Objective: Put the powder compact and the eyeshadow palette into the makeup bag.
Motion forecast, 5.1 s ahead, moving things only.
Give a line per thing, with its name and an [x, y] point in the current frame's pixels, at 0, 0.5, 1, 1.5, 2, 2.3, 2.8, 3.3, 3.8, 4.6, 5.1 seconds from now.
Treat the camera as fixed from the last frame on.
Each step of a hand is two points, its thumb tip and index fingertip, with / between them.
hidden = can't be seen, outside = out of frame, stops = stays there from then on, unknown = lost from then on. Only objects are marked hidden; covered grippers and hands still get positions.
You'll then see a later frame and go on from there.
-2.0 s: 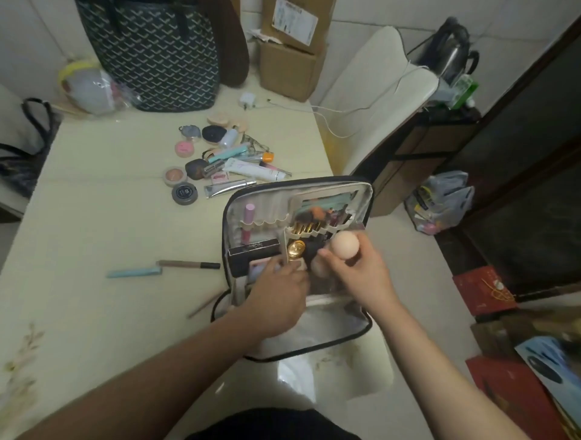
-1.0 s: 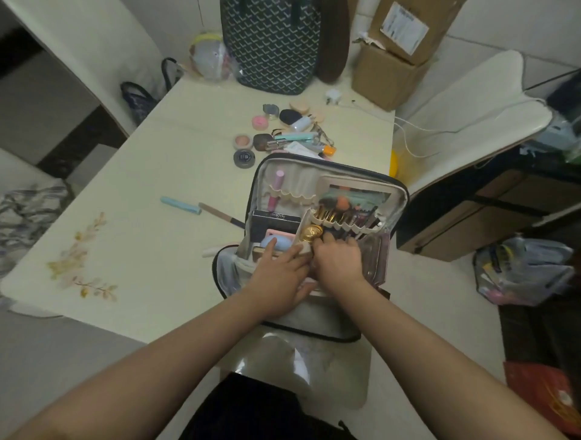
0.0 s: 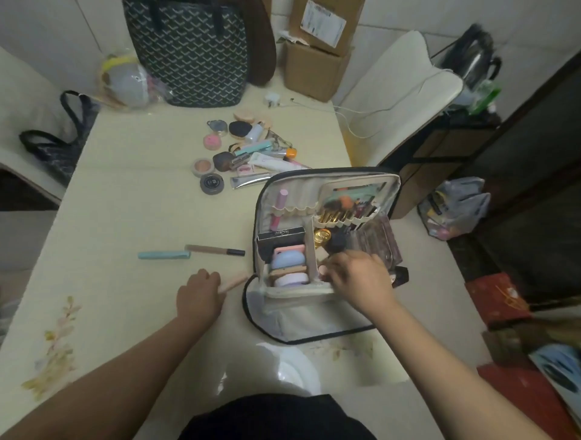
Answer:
peach concealer tube with white cap: [231, 284] [260, 236] [349, 242] [331, 246] [330, 243] [338, 261] [302, 311] [306, 311] stops
brown makeup pencil with black cap: [215, 250] [215, 250] [215, 250] [215, 250] [225, 249] [230, 257] [233, 259] [217, 242] [315, 203] [297, 197] [292, 199]
teal mascara tube: [164, 255] [164, 255] [164, 255] [151, 254] [152, 256] [157, 261] [167, 271] [185, 247] [185, 247] [185, 247] [192, 251]
left hand: [224, 288]/[215, 281] [269, 238]/[265, 236] [278, 270]/[276, 268] [197, 256]/[198, 240] [191, 256]/[198, 247] [203, 264]/[206, 254] [213, 275]/[211, 262] [194, 239]/[198, 236] [250, 224]/[253, 213] [282, 217]/[279, 223] [202, 263]/[213, 252]
right hand: [330, 268]/[329, 264] [300, 267]/[303, 247] [346, 243]/[350, 240] [333, 244]/[335, 227] [326, 247]/[324, 227] [335, 253]/[341, 244] [314, 315]/[311, 304] [284, 277]/[278, 278] [323, 188]/[327, 189] [294, 200]/[296, 195] [293, 189]/[295, 182]

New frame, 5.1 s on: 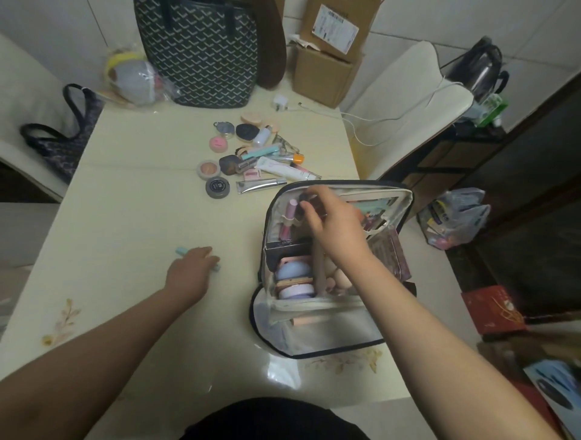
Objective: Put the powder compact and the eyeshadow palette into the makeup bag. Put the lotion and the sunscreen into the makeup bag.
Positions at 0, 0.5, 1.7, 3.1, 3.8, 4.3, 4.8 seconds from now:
gray makeup bag with black trim: [331, 269] [331, 269] [331, 269] [325, 268] [313, 273] [294, 251] [294, 242]
brown makeup pencil with black cap: [303, 210] [267, 262] stops
teal mascara tube: [195, 257] [222, 232] [313, 203] [265, 257] stops
left hand: [205, 269]/[215, 258] [216, 241]/[220, 233] [279, 230]/[286, 190] [266, 290]/[244, 267] [273, 331]/[260, 324] [290, 312]/[279, 313] [320, 293]/[317, 297]
right hand: [305, 201]/[307, 193] [314, 227]/[317, 215] [311, 208]/[320, 199] [373, 245]/[367, 215] [336, 226]/[315, 204] [294, 197]/[267, 185] [294, 177]/[286, 166]

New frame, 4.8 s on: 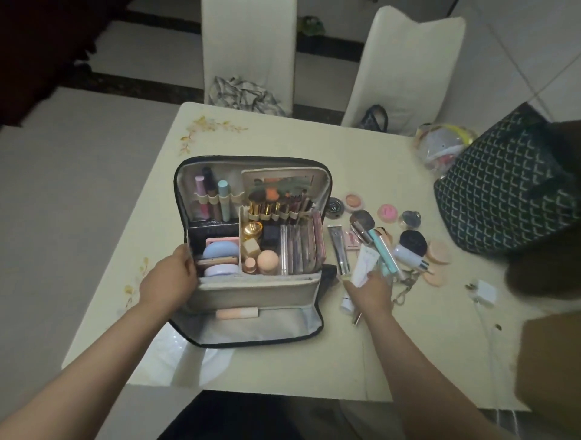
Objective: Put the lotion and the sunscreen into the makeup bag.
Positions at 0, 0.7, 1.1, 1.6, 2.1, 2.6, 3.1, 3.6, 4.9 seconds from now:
large white lotion tube: [362, 269] [357, 226] [221, 230] [187, 243] [195, 232] stops
small silver tube: [339, 249] [339, 249] hidden hidden hidden [338, 244] [362, 239] [224, 251] [202, 264]
left hand: [187, 258]/[187, 259] [189, 252]/[191, 242] [180, 253]/[185, 260] [176, 257]/[175, 274] [193, 252]/[192, 219] [266, 281]/[264, 266] [265, 286]/[262, 271] [190, 291]/[190, 283] [169, 277]/[190, 253]
right hand: [346, 281]/[366, 278] [367, 243]/[374, 228] [234, 240]/[228, 216] [188, 242]/[188, 228] [252, 228]/[250, 227] [340, 261]/[347, 262] [366, 251]/[365, 248] [228, 257]/[232, 251] [189, 269]/[202, 275]

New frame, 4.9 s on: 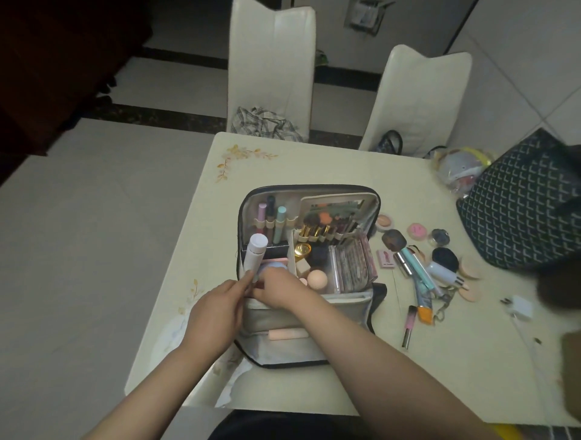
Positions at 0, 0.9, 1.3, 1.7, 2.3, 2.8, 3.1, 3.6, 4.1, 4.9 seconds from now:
turquoise cosmetic stick: [418, 269] [419, 265] [412, 263] [426, 241] [346, 240] [338, 255] [327, 260] [322, 264] stops
tube with orange cap: [423, 302] [423, 302] [423, 302] [423, 302] [423, 302] [423, 302] [423, 302] [423, 302] [423, 302] [443, 276]
left hand: [239, 297]/[253, 273] [357, 305]/[358, 266] [344, 334]/[338, 290] [340, 338]/[339, 294] [288, 283]/[286, 266] [315, 297]/[301, 297] [315, 296]/[306, 294] [329, 298]/[319, 284] [356, 331]/[359, 293] [354, 329]/[360, 295]
right hand: [248, 289]/[258, 295] [434, 282]/[431, 279] [421, 276]/[421, 273] [429, 256]/[431, 257] [352, 243]/[351, 236] [339, 256]/[338, 251] [327, 259]/[329, 250] [339, 260]/[335, 257] [437, 302]/[439, 303] [451, 284]/[450, 274]

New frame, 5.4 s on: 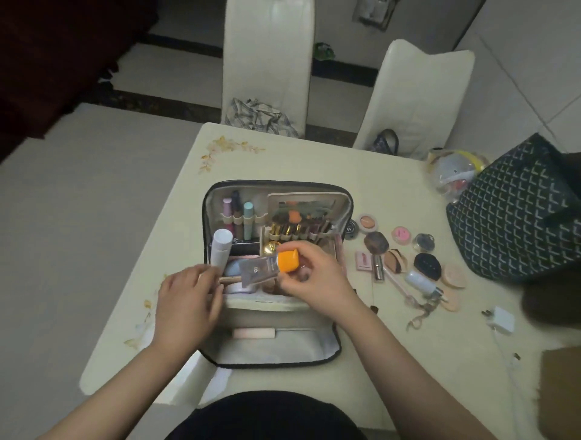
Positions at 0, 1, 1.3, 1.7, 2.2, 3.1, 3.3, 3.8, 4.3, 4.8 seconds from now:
tube with orange cap: [269, 267] [218, 276] stops
pale blue bottle with silver cap: [424, 284] [424, 284] [424, 284] [424, 284] [415, 281] [373, 271] [341, 270] [292, 290] stops
left hand: [217, 288]/[215, 276] [210, 290]/[211, 274] [211, 290]/[213, 270] [265, 302]/[267, 279] [350, 312]/[347, 271] [319, 304]/[297, 304] [292, 309]/[276, 304] [277, 321]/[271, 318] [253, 343]/[274, 308] [255, 294]/[265, 288]
right hand: [282, 278]/[274, 253] [216, 278]/[213, 269] [218, 276]/[215, 274] [326, 263]/[321, 258] [421, 294]/[422, 283] [387, 287]/[381, 262] [358, 286]/[352, 263] [301, 284]/[282, 275] [286, 288]/[285, 279] [291, 279]/[290, 272]

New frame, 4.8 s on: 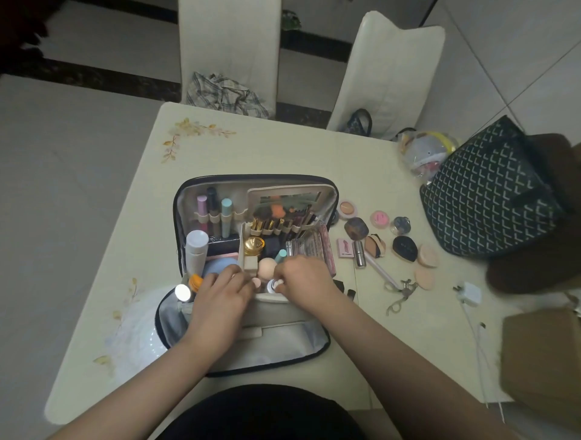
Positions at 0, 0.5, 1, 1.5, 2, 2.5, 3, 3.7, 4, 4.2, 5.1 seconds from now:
pink lip gloss with silver cap: [345, 311] [345, 311] [347, 311] [369, 262] [308, 250] [294, 258] [280, 266] [282, 268] stops
left hand: [243, 299]/[252, 289] [252, 301]/[257, 287] [250, 311]/[260, 294] [253, 328]/[267, 294] [245, 325]/[258, 288] [228, 342]/[238, 301] [237, 337]/[245, 297] [231, 309]/[244, 295] [230, 297]/[241, 294] [234, 285]/[249, 276] [239, 285]/[237, 291]
right hand: [279, 277]/[276, 269] [278, 273]/[279, 270] [351, 294]/[357, 297] [362, 260]/[357, 265] [296, 250]/[300, 244] [290, 263]/[291, 253] [283, 265]/[274, 253] [284, 272]/[271, 259] [289, 264]/[280, 257] [287, 260]/[279, 250] [280, 271]/[280, 262]

